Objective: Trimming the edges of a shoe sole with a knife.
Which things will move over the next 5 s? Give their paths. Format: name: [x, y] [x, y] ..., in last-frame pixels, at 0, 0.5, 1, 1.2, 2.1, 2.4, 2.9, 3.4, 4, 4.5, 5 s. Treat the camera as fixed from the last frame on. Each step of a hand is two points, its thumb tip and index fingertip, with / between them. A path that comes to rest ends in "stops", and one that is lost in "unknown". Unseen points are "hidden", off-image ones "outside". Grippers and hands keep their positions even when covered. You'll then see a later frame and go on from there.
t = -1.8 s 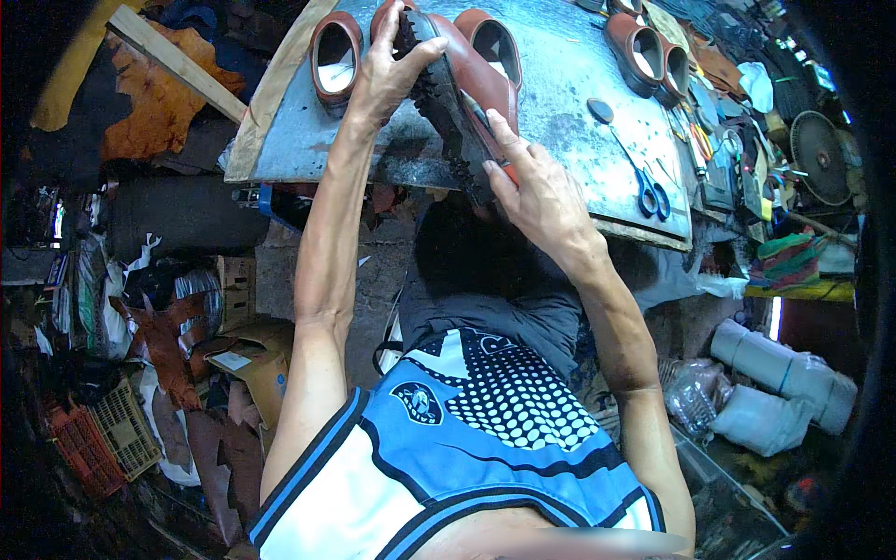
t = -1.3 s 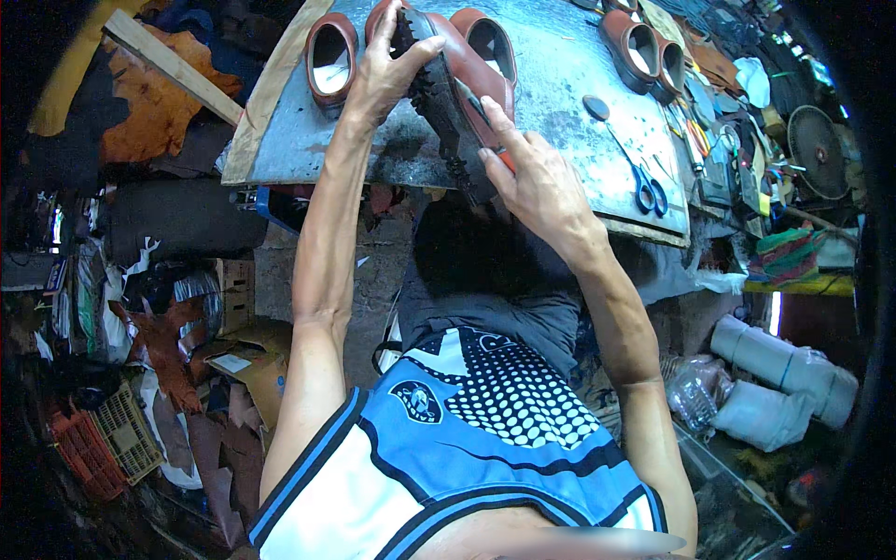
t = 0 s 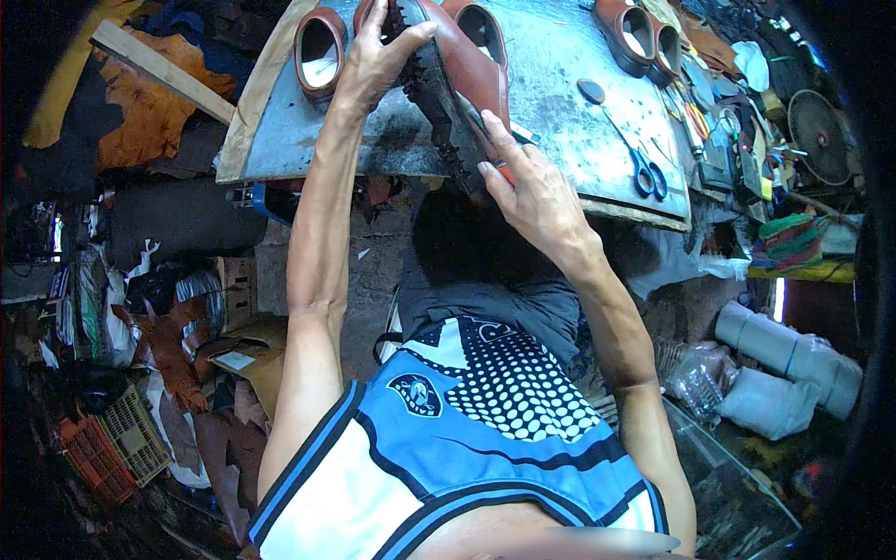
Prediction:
brown leather shoe with black sole: [452, 87] [444, 102] [445, 95] [445, 95] [451, 97] [459, 94] [462, 97] stops
knife with orange handle: [501, 165] [531, 205] [497, 239] [485, 248] [507, 144] [516, 155] [519, 167] [517, 170] [528, 190] [538, 215] [532, 211]
left hand: [429, 26]/outside [388, 60]/[371, 33] [461, 167]/[478, 150] [446, 171]/[465, 158] [496, 198]/[432, 119] [501, 195]/[444, 119] stops
right hand: [489, 174]/[495, 116] [509, 204]/[523, 152] [487, 243]/[478, 194] [470, 259]/[466, 204] [485, 136]/[480, 89] [494, 154]/[488, 100] [500, 166]/[496, 110] [500, 171]/[500, 117] [511, 191]/[511, 136] [524, 219]/[525, 159] [516, 215]/[521, 157]

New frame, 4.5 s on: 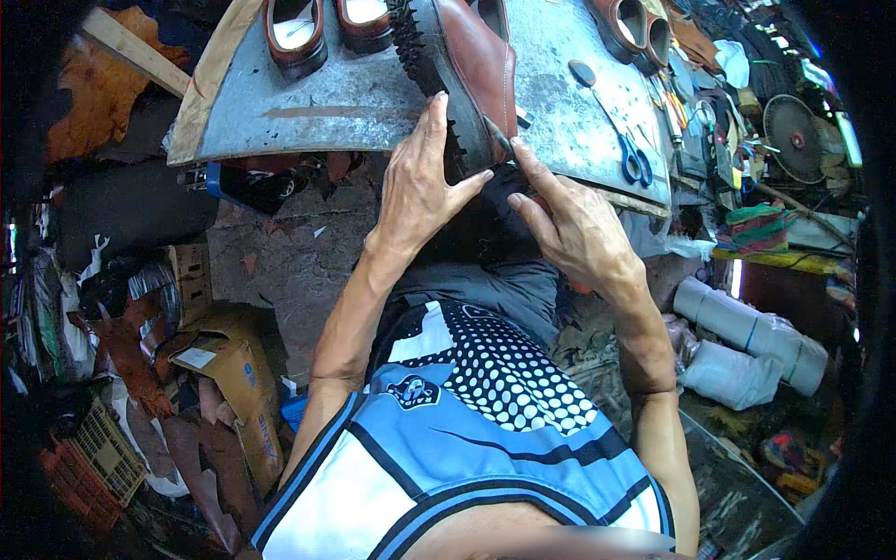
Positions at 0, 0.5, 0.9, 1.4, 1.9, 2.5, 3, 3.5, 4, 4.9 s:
knife with orange handle: [532, 199] [526, 194] [521, 182] [515, 160] [519, 163] [524, 196] [526, 199] [528, 204] [527, 211] [525, 198]
right hand: [517, 202]/[520, 138] [510, 198]/[516, 136] [505, 186]/[513, 126] [498, 157]/[502, 100] [502, 164]/[503, 105] [505, 199]/[512, 136] [507, 200]/[519, 140] [510, 207]/[521, 146] [509, 216]/[521, 155] [505, 202]/[515, 138]

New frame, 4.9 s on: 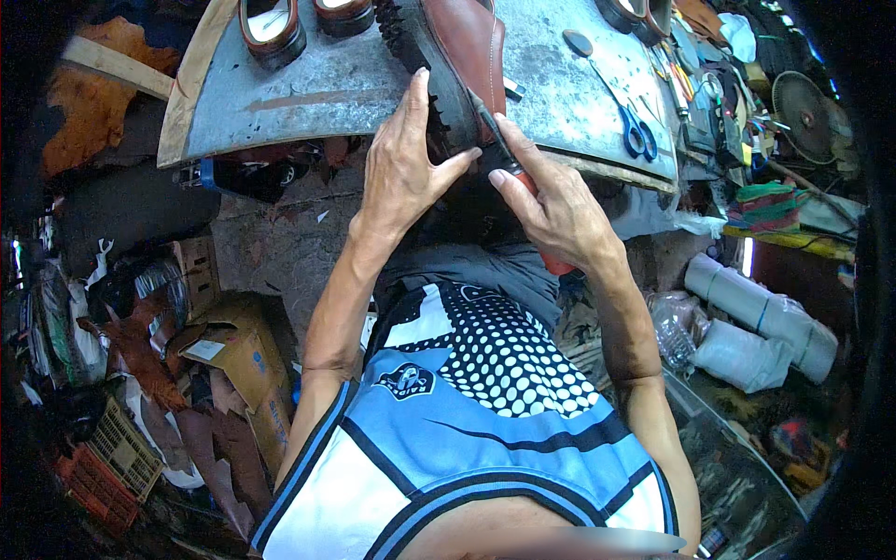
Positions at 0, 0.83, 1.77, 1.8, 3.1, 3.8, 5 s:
brown leather shoe with black sole: [447, 53] [450, 56] [453, 56] [454, 56] [464, 61] [433, 50] [444, 51]
knife with orange handle: [518, 175] [523, 175] [522, 154] [520, 151] [543, 210] [509, 195] [504, 133]
left hand: [474, 155]/[419, 70] [476, 154]/[425, 68] [476, 156]/[429, 71] [477, 156]/[430, 71] [484, 157]/[432, 72] [461, 154]/[400, 71] [473, 162]/[421, 78]
right hand: [497, 179]/[505, 113] [503, 181]/[507, 114] [502, 159]/[505, 96] [502, 155]/[504, 91] [526, 216]/[529, 153] [491, 197]/[496, 128] [486, 136]/[489, 72]

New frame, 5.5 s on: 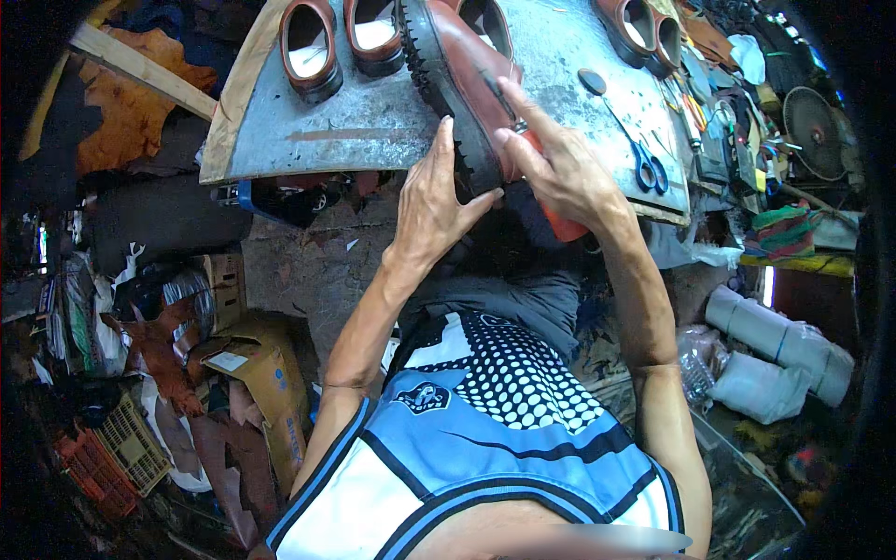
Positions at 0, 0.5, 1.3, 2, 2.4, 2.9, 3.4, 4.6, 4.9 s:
brown leather shoe with black sole: [463, 90] [458, 94] [458, 94] [458, 94] [460, 99] [469, 97] [478, 101] [478, 112] [489, 121]
knife with orange handle: [526, 140] [526, 217] [485, 271] [536, 224] [531, 228] [543, 235] [544, 236] [544, 228] [545, 220]
left hand: [494, 197]/[441, 115] [470, 183]/[412, 126] [418, 186]/[435, 191] [453, 182]/[422, 155] [482, 194]/[444, 115] [484, 181]/[430, 93] [482, 159]/[427, 89] [486, 161]/[422, 88] [499, 188]/[445, 83]
right hand: [508, 137]/[511, 82] [520, 213]/[510, 165] [467, 285]/[455, 219] [514, 231]/[513, 166] [515, 232]/[516, 167] [521, 240]/[529, 164] [523, 240]/[532, 164] [521, 229]/[534, 151] [527, 225]/[538, 151]

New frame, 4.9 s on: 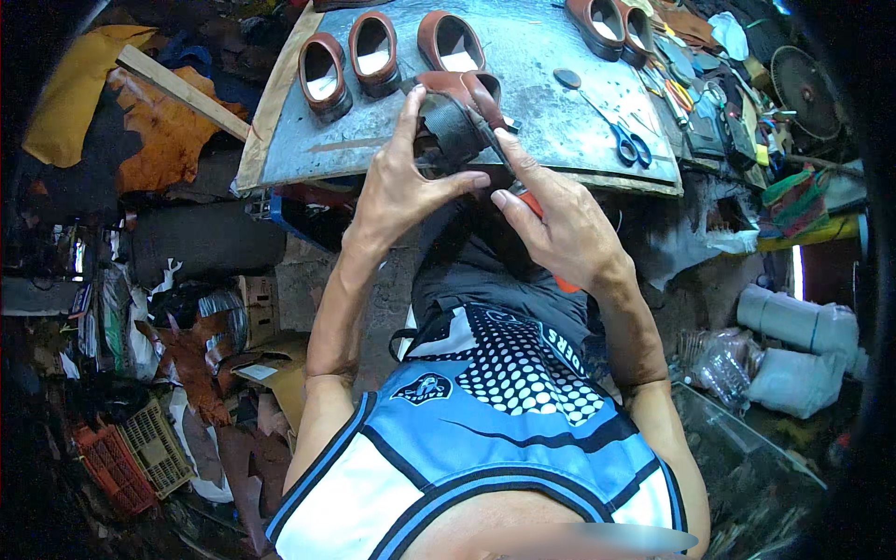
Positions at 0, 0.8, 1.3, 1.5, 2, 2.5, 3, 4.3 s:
brown leather shoe with black sole: [456, 115] [471, 131] [460, 120] [460, 118] [451, 117] [439, 108] [414, 97] [372, 214]
knife with orange handle: [522, 196] [535, 223] [530, 225] [528, 219] [523, 210] [514, 188] [524, 173] [460, 254]
left hand: [479, 175]/[422, 92] [483, 186]/[451, 115] [475, 171]/[429, 99] [476, 168]/[424, 93] [475, 161]/[418, 91] [465, 154]/[402, 87] [437, 126]/[376, 83] [392, 244]/[341, 205]
right hand: [506, 202]/[506, 136] [517, 228]/[523, 164] [509, 229]/[515, 161] [506, 223]/[513, 150] [506, 217]/[509, 148] [495, 198]/[497, 125] [500, 179]/[504, 101] [438, 258]/[423, 206]

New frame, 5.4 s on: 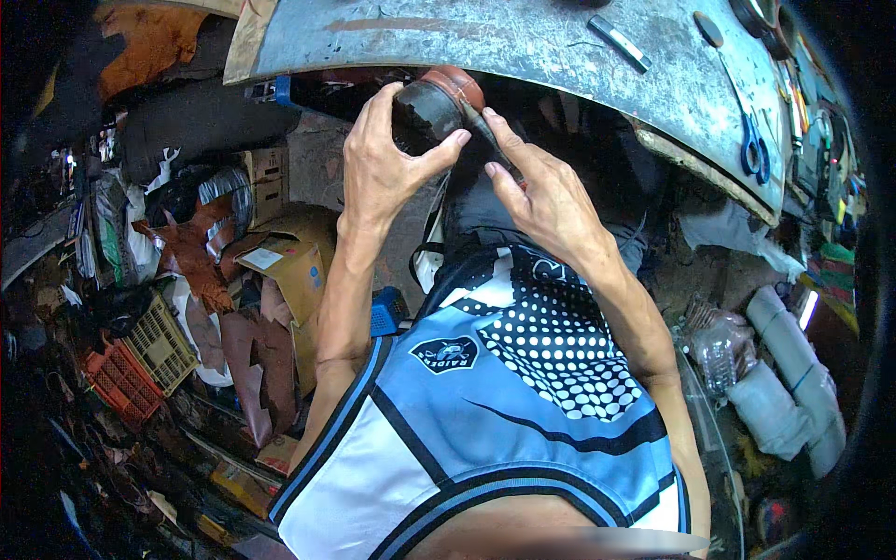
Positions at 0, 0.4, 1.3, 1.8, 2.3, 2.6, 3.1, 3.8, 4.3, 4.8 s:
brown leather shoe with black sole: [438, 109] [437, 108] [435, 106] [437, 103] [437, 104] [438, 103] [441, 108] [460, 116] [473, 127] [471, 130]
right hand: [492, 174]/[492, 113] [490, 171]/[491, 111] [497, 171]/[496, 111] [494, 166]/[495, 106] [495, 166]/[498, 108] [496, 171]/[500, 113] [488, 162]/[496, 103] [497, 173]/[504, 111] [504, 183]/[513, 121] [506, 190]/[512, 131]

